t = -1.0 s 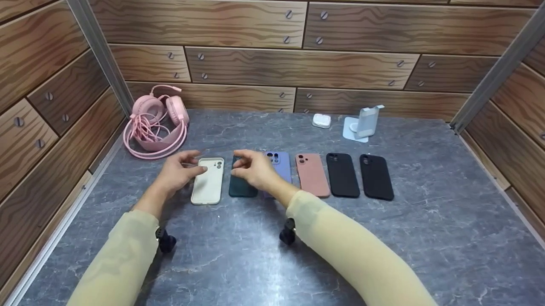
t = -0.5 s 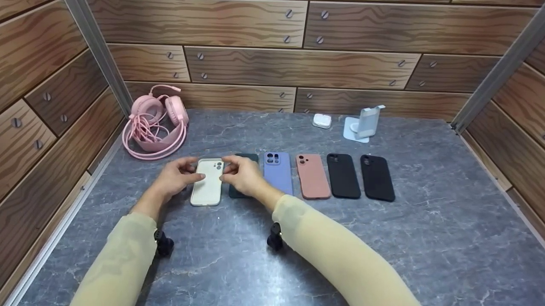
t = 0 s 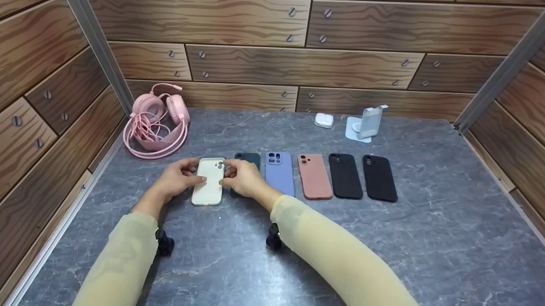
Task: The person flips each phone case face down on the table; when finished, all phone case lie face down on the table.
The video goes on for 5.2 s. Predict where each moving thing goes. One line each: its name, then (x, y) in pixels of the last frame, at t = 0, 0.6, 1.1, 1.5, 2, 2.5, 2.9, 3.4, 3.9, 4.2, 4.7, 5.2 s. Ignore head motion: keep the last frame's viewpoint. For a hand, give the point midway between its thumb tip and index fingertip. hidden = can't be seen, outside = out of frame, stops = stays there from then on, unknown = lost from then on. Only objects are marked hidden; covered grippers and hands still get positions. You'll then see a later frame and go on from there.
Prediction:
cream white phone case: (209, 182) (208, 182) (209, 182) (208, 182) (208, 180) (211, 176) (214, 175) (215, 175) (217, 175) (216, 175) (219, 174) (225, 174)
left hand: (213, 173) (213, 175) (211, 176) (211, 176) (211, 172) (217, 167) (220, 166) (223, 166) (226, 166) (226, 165) (230, 166) (236, 169)
right hand: (231, 176) (229, 180) (229, 182) (228, 182) (229, 183) (230, 183) (230, 184) (229, 183) (230, 179) (229, 174) (234, 166) (239, 164)

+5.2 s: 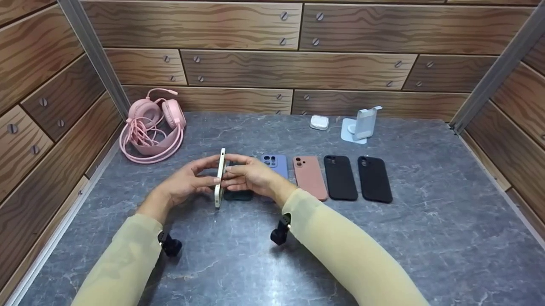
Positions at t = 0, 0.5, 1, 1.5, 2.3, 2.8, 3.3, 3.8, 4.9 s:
cream white phone case: (220, 178) (224, 178) (226, 179) (223, 173) (214, 172) (209, 172) (208, 174) stops
left hand: (231, 172) (236, 177) (239, 179) (233, 176) (219, 173) (213, 173) stops
right hand: (234, 167) (237, 167) (238, 168) (238, 164) (236, 168) (231, 174) (231, 176) stops

